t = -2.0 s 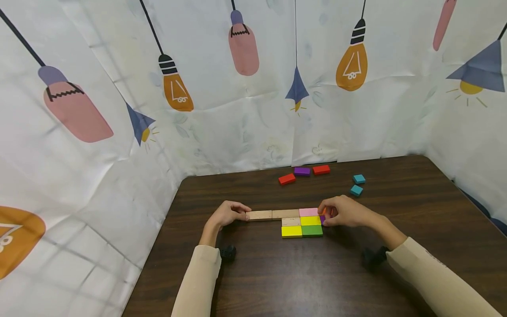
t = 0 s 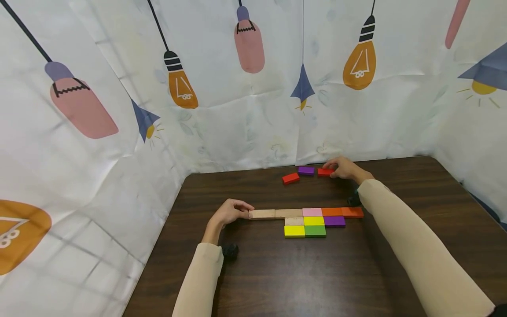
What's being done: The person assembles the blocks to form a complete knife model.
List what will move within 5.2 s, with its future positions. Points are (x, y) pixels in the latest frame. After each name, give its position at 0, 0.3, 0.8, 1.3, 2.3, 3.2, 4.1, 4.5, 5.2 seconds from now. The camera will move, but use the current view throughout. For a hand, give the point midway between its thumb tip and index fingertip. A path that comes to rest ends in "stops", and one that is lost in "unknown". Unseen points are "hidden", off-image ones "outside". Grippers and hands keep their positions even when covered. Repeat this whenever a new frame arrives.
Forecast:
red rectangular block: (326, 172) (326, 175) (328, 179) (334, 196) (345, 232) (342, 233) (336, 231) stops
right hand: (322, 173) (322, 174) (324, 180) (329, 200) (340, 235) (342, 236) (338, 234) (338, 234) (336, 224)

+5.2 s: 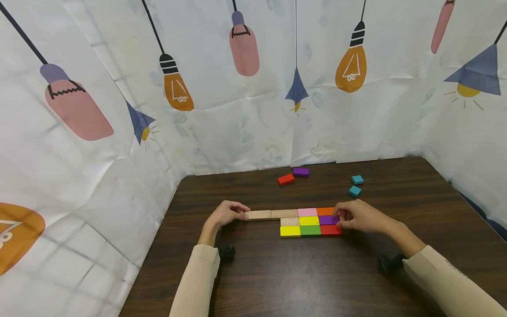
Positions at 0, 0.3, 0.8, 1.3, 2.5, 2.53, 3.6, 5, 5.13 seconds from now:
purple rectangular block: (301, 172) (301, 172) (301, 172) (301, 172) (302, 173) (302, 173) (313, 183) (316, 237) (314, 239)
right hand: (330, 224) (323, 204) (305, 176) (299, 171) (300, 175) (300, 175) (310, 185) (314, 241) (312, 243)

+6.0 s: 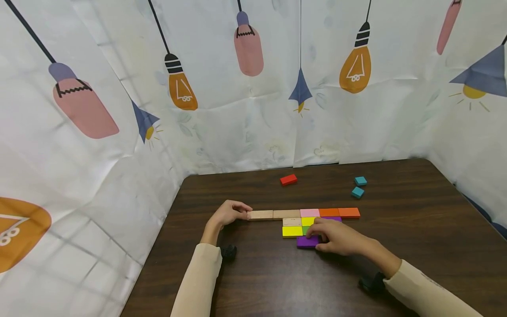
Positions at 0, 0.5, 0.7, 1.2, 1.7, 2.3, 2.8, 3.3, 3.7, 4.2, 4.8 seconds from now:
purple rectangular block: (307, 242) (301, 242) (299, 242) (298, 242) (297, 243) (296, 243) stops
right hand: (305, 247) (298, 247) (296, 247) (298, 246) (297, 246) (295, 247) (294, 245) (290, 245) (291, 244) (293, 226) (294, 183)

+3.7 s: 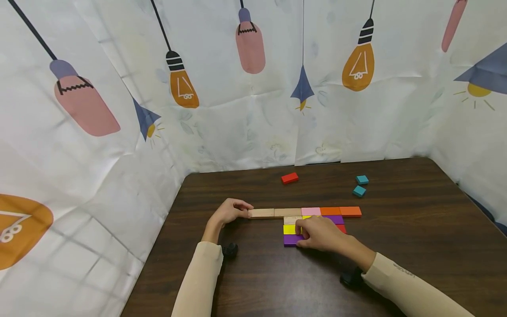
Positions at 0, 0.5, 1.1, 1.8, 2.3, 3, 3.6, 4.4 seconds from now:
red rectangular block: (290, 178) (290, 178) (290, 178) (290, 178) (290, 180) (296, 184) (305, 193) (325, 219)
right hand: (292, 243) (295, 224) (295, 182) (287, 178) (286, 182) (294, 185) (303, 195) (323, 222)

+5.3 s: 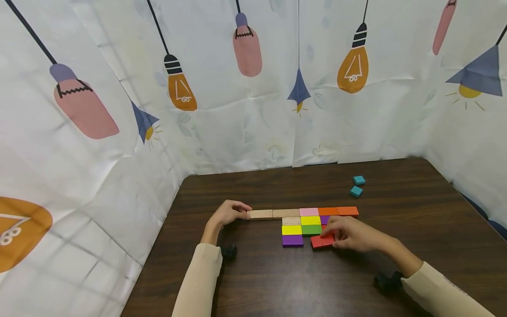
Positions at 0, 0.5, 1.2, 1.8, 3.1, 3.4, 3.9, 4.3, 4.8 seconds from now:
right hand: (321, 245) (319, 246) (320, 247) (316, 245) (312, 244) (312, 243) (323, 220) (350, 189) (357, 180)

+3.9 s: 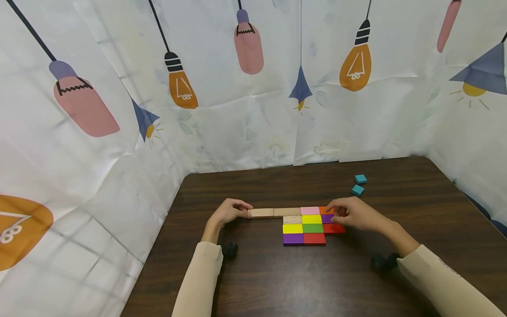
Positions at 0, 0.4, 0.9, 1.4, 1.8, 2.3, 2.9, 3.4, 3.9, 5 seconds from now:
small teal square block: (360, 178) (360, 178) (360, 178) (360, 178) (361, 179) (367, 180) (376, 196) (372, 215) (358, 219) (350, 221)
right hand: (324, 219) (351, 188) (359, 179) (357, 178) (357, 180) (362, 182) (372, 197) (368, 217) (353, 222) (346, 223)

